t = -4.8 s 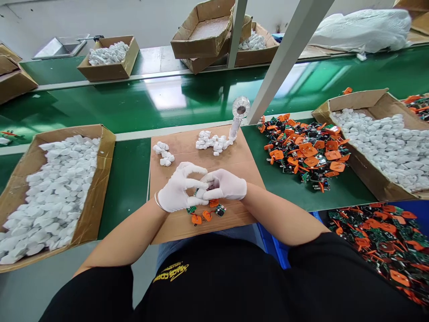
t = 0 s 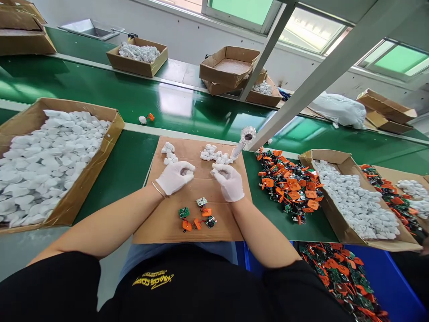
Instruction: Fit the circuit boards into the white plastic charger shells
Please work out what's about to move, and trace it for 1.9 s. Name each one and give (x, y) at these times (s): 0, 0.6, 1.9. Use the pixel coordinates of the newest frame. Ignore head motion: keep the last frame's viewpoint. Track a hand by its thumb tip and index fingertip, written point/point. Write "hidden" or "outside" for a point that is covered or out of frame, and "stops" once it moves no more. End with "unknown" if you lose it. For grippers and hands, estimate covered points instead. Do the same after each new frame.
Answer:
green circuit board with orange cap: (203, 205) (201, 202) (201, 184)
left hand: (194, 176)/(195, 172) (203, 205)/(209, 195) (203, 188)/(202, 176)

